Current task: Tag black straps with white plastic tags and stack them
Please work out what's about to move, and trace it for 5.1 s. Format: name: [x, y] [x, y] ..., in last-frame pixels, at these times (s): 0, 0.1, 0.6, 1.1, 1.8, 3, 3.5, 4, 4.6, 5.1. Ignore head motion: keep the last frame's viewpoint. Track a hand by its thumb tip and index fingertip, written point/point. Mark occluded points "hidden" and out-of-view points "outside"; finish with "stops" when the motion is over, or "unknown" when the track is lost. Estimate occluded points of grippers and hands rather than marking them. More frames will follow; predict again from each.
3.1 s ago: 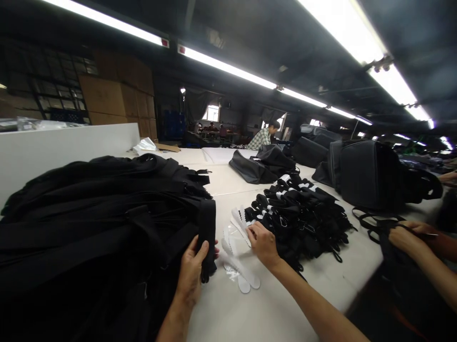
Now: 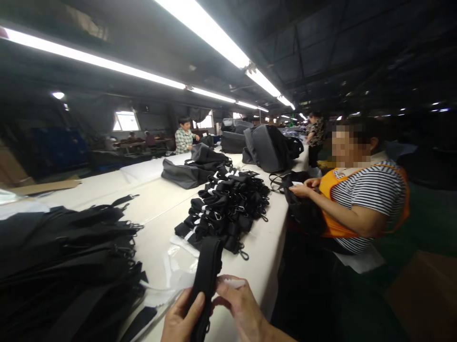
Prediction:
black strap: [205, 282] [205, 285] [211, 291] [224, 315] [223, 319] hidden [219, 310] [214, 317] [214, 320] [220, 307]
white plastic tag: [230, 283] [230, 290] [230, 307] [233, 303] [220, 299] hidden [211, 307] [212, 309] [212, 297] [209, 299]
left hand: [205, 291]/[207, 291] [207, 291]/[206, 290] [211, 295]/[211, 301] [232, 320]/[235, 299] [216, 294]/[219, 301] unknown
right hand: [215, 279]/[210, 295] [214, 286]/[213, 303] [225, 318]/[219, 295] [233, 296]/[229, 299] [215, 292]/[218, 293] [214, 298]/[212, 298] [213, 297]/[209, 299] [208, 301]/[208, 301] [212, 298]/[208, 290] [207, 289]/[211, 298]

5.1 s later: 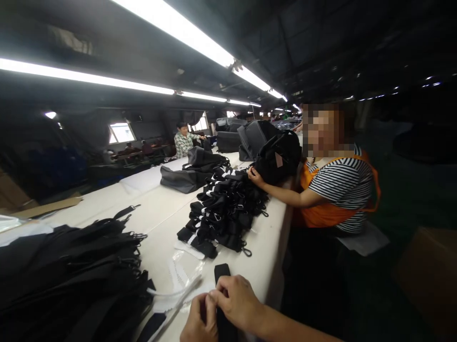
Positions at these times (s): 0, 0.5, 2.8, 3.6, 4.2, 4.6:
black strap: [225, 306] [217, 324] [217, 178] hidden hidden hidden
right hand: [211, 291]/[215, 299] [211, 290]/[217, 307] [215, 181]/[216, 177] [200, 214]/[195, 215] outside/[15, 294] outside

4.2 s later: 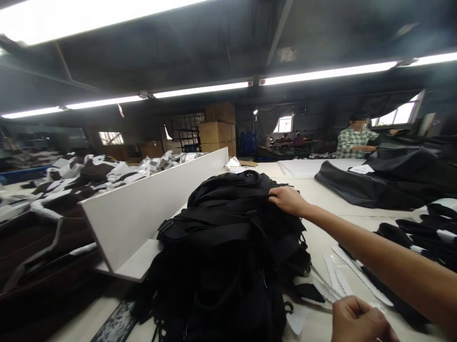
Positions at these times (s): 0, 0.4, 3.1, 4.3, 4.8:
black strap: [258, 197] [240, 182] [342, 320] hidden hidden
left hand: [385, 311]/[374, 314] [372, 299]/[364, 306] [257, 196]/[248, 191] unknown
right hand: [268, 196]/[270, 199] [256, 167]/[262, 166] outside unknown

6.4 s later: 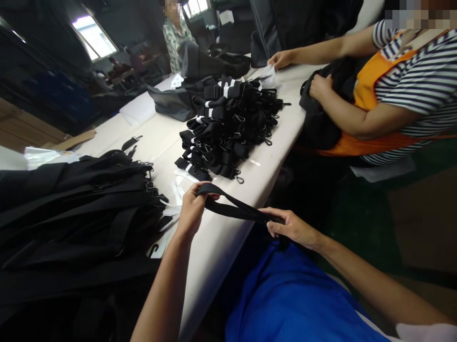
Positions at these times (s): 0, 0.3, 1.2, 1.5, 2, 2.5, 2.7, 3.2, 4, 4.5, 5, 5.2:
black strap: [239, 209] [248, 210] [253, 219] [234, 189] [231, 187] [234, 184] [246, 192] [234, 189] [288, 204] [259, 191] [250, 200] [252, 198]
left hand: [211, 187]/[211, 184] [224, 195]/[229, 197] [245, 183]/[263, 173] [203, 142]/[217, 119] [192, 133]/[202, 119] [191, 141]/[204, 126] [226, 150]/[243, 148] [176, 146]/[187, 133] [298, 232]/[292, 202] [240, 199]/[240, 196] unknown
right hand: [265, 224]/[255, 212] [275, 204]/[271, 207] unknown

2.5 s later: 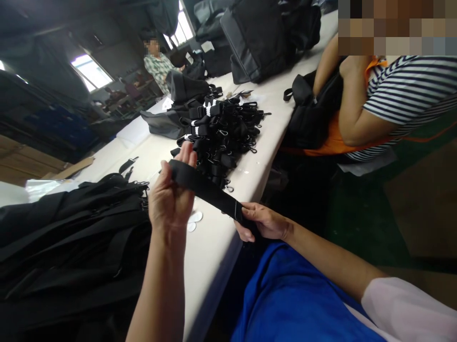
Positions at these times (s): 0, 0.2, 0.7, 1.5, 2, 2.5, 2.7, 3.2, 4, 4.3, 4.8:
black strap: [213, 195] [225, 201] [217, 199] [255, 206] [240, 198] [229, 208] [234, 205] [243, 206] [260, 229] [234, 217] [96, 235]
left hand: [171, 163]/[181, 149] [202, 166]/[217, 162] [163, 166]/[172, 154] [266, 230]/[263, 205] [225, 208]/[226, 205] unknown
right hand: [242, 209]/[238, 220] [240, 204]/[236, 218] [250, 216]/[243, 224] [275, 222]/[257, 232] [241, 187]/[228, 192] [227, 198]/[225, 195] [233, 196]/[231, 191] [239, 211]/[232, 198] [254, 199]/[251, 199] [245, 188]/[239, 188] [168, 248]/[160, 242]

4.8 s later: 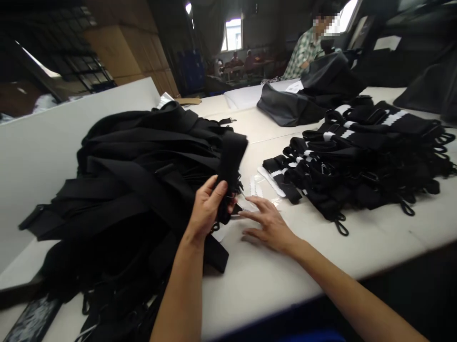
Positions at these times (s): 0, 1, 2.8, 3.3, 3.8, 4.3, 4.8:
black strap: [228, 173] [212, 176] [267, 206] [245, 193] [269, 214] [263, 208] [271, 214]
white plastic tag: [246, 203] [270, 187] [260, 180] [269, 175] [282, 177] [303, 181] [304, 199]
left hand: [230, 183]/[232, 187] [213, 181]/[219, 182] [265, 209]/[269, 203] [247, 192]/[248, 186] [272, 212]/[276, 201] [266, 207]/[266, 196] [273, 215]/[272, 200]
right hand: [246, 228]/[242, 215] [267, 192]/[260, 190] [263, 180]/[268, 181] [268, 174]/[270, 176] [270, 200]/[273, 203] [304, 184]/[302, 192] [272, 205]/[282, 218]

